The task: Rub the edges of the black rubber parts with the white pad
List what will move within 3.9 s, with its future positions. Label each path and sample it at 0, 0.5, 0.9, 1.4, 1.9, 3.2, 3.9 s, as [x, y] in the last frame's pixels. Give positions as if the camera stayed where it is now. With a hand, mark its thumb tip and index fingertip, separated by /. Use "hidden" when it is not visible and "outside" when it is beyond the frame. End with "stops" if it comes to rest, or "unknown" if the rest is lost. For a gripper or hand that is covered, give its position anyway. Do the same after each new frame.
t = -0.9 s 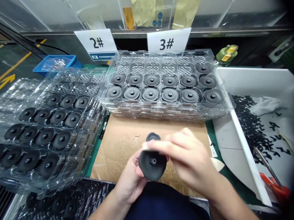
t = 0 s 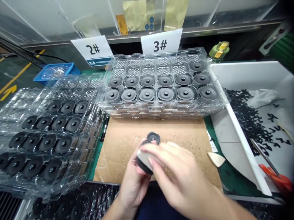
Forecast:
black rubber disc: [145, 159] [145, 160] [139, 162] [146, 164] [142, 154] [150, 168] [155, 160]
white wedge-shaped pad: [145, 159] [144, 162] [163, 157] [151, 152] [166, 149] [136, 162] [179, 147]
left hand: [145, 162]/[146, 144] [140, 169]/[149, 146] [130, 166]/[141, 145] [138, 168]/[148, 145] [131, 156]/[139, 139] [148, 165]/[155, 146] [143, 162]/[155, 145]
right hand: [149, 166]/[136, 154] [160, 163]/[143, 162] [170, 157]/[165, 150] [166, 162]/[147, 154] [172, 148]/[168, 141] [160, 162]/[143, 159] [180, 151]/[174, 140]

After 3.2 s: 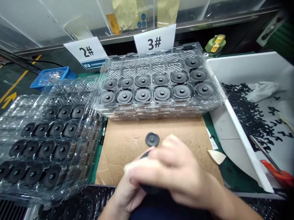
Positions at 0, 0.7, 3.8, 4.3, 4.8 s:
black rubber disc: [148, 171] [153, 162] [145, 151] [140, 158] [142, 159]
white wedge-shaped pad: [131, 167] [178, 147] [168, 143] [134, 142] [153, 134]
left hand: [145, 169]/[153, 148] [139, 166]/[153, 146] [129, 155]/[142, 137] [139, 154]/[143, 140] [128, 160]/[143, 141]
right hand: [155, 166]/[138, 164] [179, 152]/[173, 140] [173, 144]/[167, 139] [146, 158]/[134, 146] [164, 139]/[151, 134]

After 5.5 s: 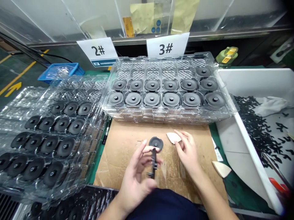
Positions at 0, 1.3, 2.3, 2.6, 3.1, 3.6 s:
black rubber disc: [153, 164] [130, 209] [167, 176] [174, 193] [141, 193] [125, 184]
white wedge-shaped pad: [173, 137] [174, 137] [174, 137] [174, 137] [172, 137] [176, 125]
left hand: [149, 176]/[144, 144] [110, 216]/[124, 212] [161, 182]/[164, 183] [155, 195]/[167, 188] [129, 192]/[145, 178] [111, 190]/[125, 166]
right hand: [177, 142]/[175, 132] outside [182, 176]/[173, 168] [180, 180]/[176, 192] [168, 151]/[166, 141] [170, 131]/[173, 127]

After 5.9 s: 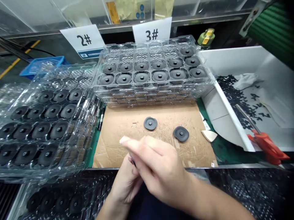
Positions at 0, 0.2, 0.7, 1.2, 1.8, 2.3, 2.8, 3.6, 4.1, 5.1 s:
black rubber disc: [140, 162] [145, 164] [145, 166] [143, 157] [134, 150] [137, 156] [138, 159] [149, 156] [151, 143] [173, 53]
white wedge-shaped pad: [125, 142] [154, 174] [142, 157] [162, 157] [125, 156] [157, 164] hidden hidden [145, 145] [145, 145]
right hand: [143, 164]/[127, 150] [159, 176]/[142, 174] [158, 152]/[142, 152] [163, 151]/[158, 147] [140, 161]/[126, 149] [155, 157]/[149, 154] [151, 150]/[144, 141] [161, 162]/[153, 152] [163, 112]/[167, 122] [163, 106]/[164, 116]

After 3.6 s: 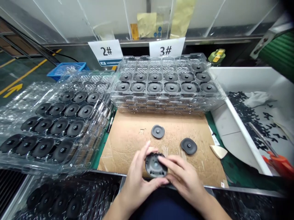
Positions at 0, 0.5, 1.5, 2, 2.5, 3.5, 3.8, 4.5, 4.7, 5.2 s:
black rubber disc: [156, 165] [159, 152] [184, 68] stops
black rubber disc: hidden hidden [225, 90] [225, 90] [225, 89] [225, 87] [205, 104] [131, 168] [116, 167] [116, 166]
left hand: [161, 178]/[149, 146] [155, 149]/[155, 159] [187, 62]/[186, 58] unknown
right hand: [168, 172]/[161, 161] [172, 122]/[175, 132] [171, 115]/[172, 126] [170, 119]/[168, 122] [218, 121]/[204, 115] [220, 82]/[220, 81] unknown

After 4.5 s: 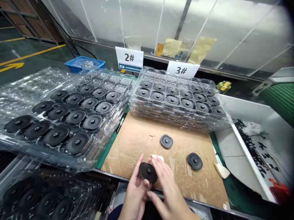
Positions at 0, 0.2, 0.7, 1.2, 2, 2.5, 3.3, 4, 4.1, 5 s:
white wedge-shaped pad: [158, 158] [159, 162] [158, 163] [150, 186] [172, 165] [180, 186] [179, 190] [180, 180] [185, 180] [176, 191]
black rubber disc: [148, 172] [133, 169] [133, 167] [149, 169] [180, 179] [188, 187] [193, 197] [187, 188] [183, 187] [180, 181]
left hand: [148, 178]/[143, 157] [127, 176]/[129, 156] [125, 171]/[131, 157] [150, 174]/[149, 156] [175, 183]/[171, 161] [177, 187]/[180, 168] [186, 198]/[184, 174] [183, 194]/[178, 170] [180, 188]/[176, 168] [172, 185]/[171, 163]
right hand: [154, 187]/[155, 161] [160, 171]/[158, 156] [158, 166]/[154, 158] [159, 186]/[149, 171] [205, 190]/[190, 177] [192, 184]/[183, 173] [187, 192]/[179, 179] [220, 208]/[206, 191] [215, 199]/[204, 183] [183, 188]/[174, 178]

